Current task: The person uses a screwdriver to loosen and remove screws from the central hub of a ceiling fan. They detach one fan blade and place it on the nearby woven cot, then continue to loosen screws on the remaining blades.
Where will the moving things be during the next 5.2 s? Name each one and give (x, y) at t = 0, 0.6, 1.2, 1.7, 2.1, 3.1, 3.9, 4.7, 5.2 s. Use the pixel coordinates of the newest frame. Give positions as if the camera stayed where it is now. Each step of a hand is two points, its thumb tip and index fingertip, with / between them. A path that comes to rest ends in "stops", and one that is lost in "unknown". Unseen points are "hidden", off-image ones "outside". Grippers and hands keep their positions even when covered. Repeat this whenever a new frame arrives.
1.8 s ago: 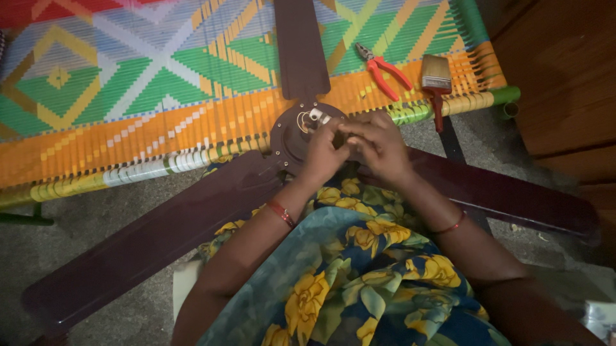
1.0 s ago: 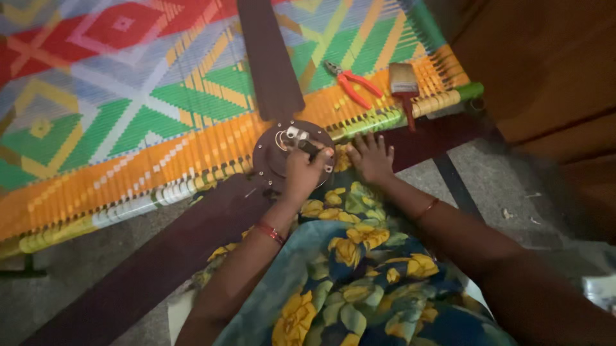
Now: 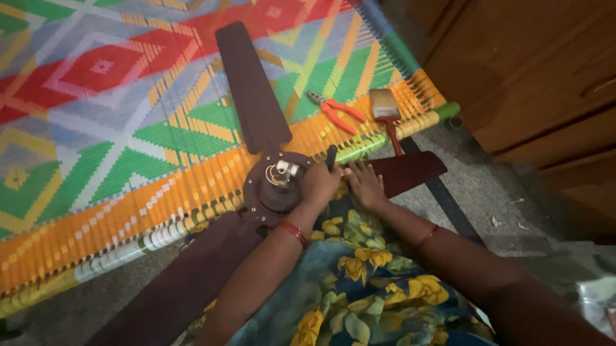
dark brown fan blade: (399, 173) (391, 177) (385, 166) (400, 172) (427, 156) (374, 85) (355, 84) (347, 95) (349, 94)
black-handled screwdriver: (331, 160) (330, 160) (331, 161) (332, 160) (335, 152) (220, 182) stops
left hand: (337, 166)/(330, 171) (345, 175)/(341, 179) (344, 178)/(340, 180) (345, 176)/(341, 175) (351, 166)/(352, 165) (233, 169)/(246, 166) (224, 166)/(243, 163) (231, 171)/(245, 167) (231, 169)/(246, 166)
right hand: (348, 173)/(352, 161) (345, 167)/(347, 159) (392, 158)/(395, 162) (410, 164)/(407, 163) (440, 153)/(437, 146) (390, 80)/(391, 75) (383, 116)/(383, 114) (360, 169)/(361, 164) (360, 166)/(363, 163)

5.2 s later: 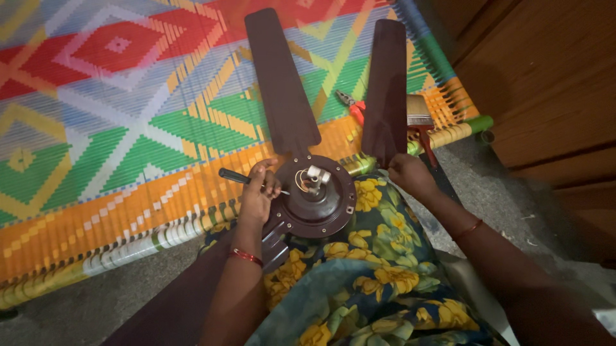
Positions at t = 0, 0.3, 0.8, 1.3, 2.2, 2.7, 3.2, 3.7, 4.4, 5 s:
dark brown fan blade: (386, 93) (387, 88) (387, 88) (390, 80) (397, 86) (403, 90) stops
right hand: (391, 171)/(393, 167) (380, 150)/(380, 147) (349, 134)/(351, 134) (365, 115)/(371, 115) (391, 157)/(402, 134) (385, 136)/(384, 133) (348, 118)/(349, 117) (353, 122)/(349, 120) (354, 134)/(356, 133) (353, 130)/(352, 127)

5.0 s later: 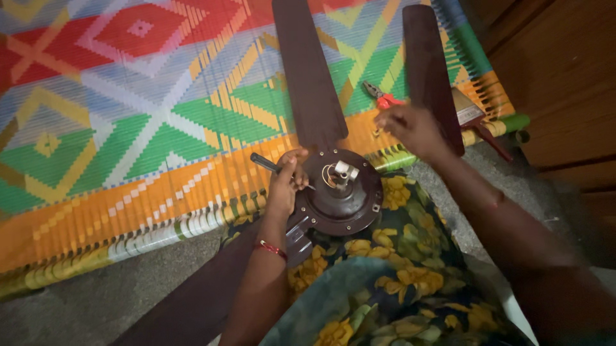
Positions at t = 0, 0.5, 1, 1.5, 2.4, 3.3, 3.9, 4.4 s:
black-handled screwdriver: (273, 167) (271, 170) (273, 167) (302, 157) (353, 139) (354, 134) (348, 131) (349, 122)
left hand: (292, 157)/(304, 154) (289, 158)/(301, 155) (288, 155)/(303, 149) (346, 175)/(344, 161) (309, 250)/(310, 233) (309, 246)/(303, 235) (299, 154)/(298, 148) (302, 157)/(308, 154)
right hand: (380, 123)/(379, 120) outside outside (319, 183)/(315, 149) (357, 131)/(356, 117) (355, 129)/(353, 116) (350, 126)/(348, 112) (357, 93)/(351, 113)

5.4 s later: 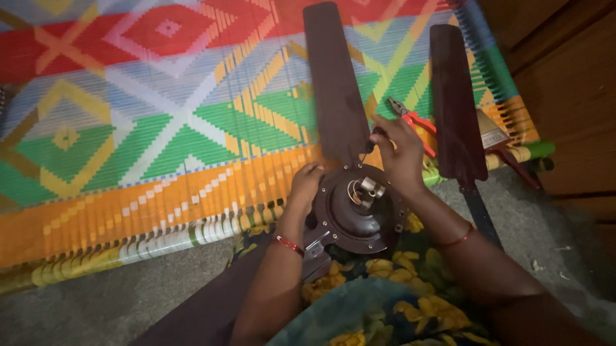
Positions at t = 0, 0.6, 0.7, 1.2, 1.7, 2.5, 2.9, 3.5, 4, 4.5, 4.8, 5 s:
right hand: (371, 138)/(375, 117) (372, 136)/(373, 128) (378, 133)/(374, 124) (377, 137)/(379, 127) (377, 136)/(379, 122) (380, 138)/(376, 123) (378, 142)/(376, 127) (379, 139)/(378, 128) (376, 138)/(376, 128) (380, 137)/(378, 129) (380, 139)/(376, 126) (375, 141)/(377, 131)

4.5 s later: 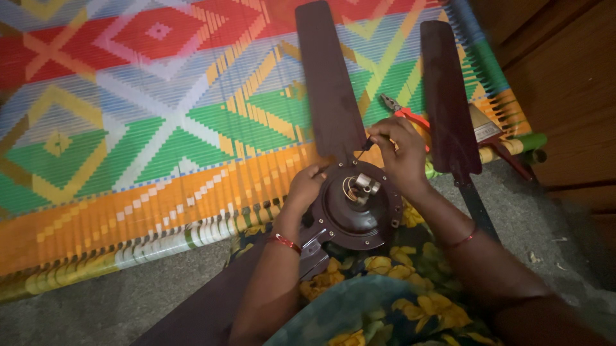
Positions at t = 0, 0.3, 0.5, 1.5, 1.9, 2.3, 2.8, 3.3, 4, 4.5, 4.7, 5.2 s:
black-handled screwdriver: (369, 144) (367, 142) (367, 145) (361, 146) (361, 146) (354, 147) (347, 152) (331, 148) (337, 152) (337, 153) (337, 153) (345, 150)
left hand: (324, 174)/(324, 165) (324, 174)/(324, 168) (324, 174)/(325, 166) (325, 175)/(327, 164) (325, 174)/(327, 165) (325, 174)/(327, 164) (325, 173)/(325, 165) (332, 158)/(336, 148) (341, 158)/(342, 146) (356, 152)/(334, 145) (354, 150)/(334, 136) (361, 151)/(354, 135)
right hand: (374, 135)/(371, 127) (374, 138)/(370, 125) (369, 139)/(371, 130) (367, 139)/(370, 131) (364, 137)/(370, 129) (357, 140)/(356, 130) (351, 148)/(338, 142) (338, 148)/(322, 135) (389, 182)/(390, 163) (391, 191)/(389, 174) stops

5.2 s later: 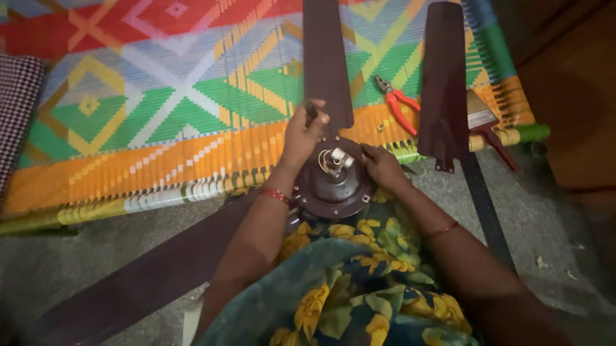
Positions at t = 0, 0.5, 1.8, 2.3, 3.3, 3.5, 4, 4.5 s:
left hand: (325, 115)/(321, 101) (320, 116)/(318, 106) (327, 118)/(316, 115) (318, 115)/(318, 106) (321, 116)/(317, 100) (315, 115)/(313, 94) (322, 118)/(310, 110) (318, 115)/(314, 94)

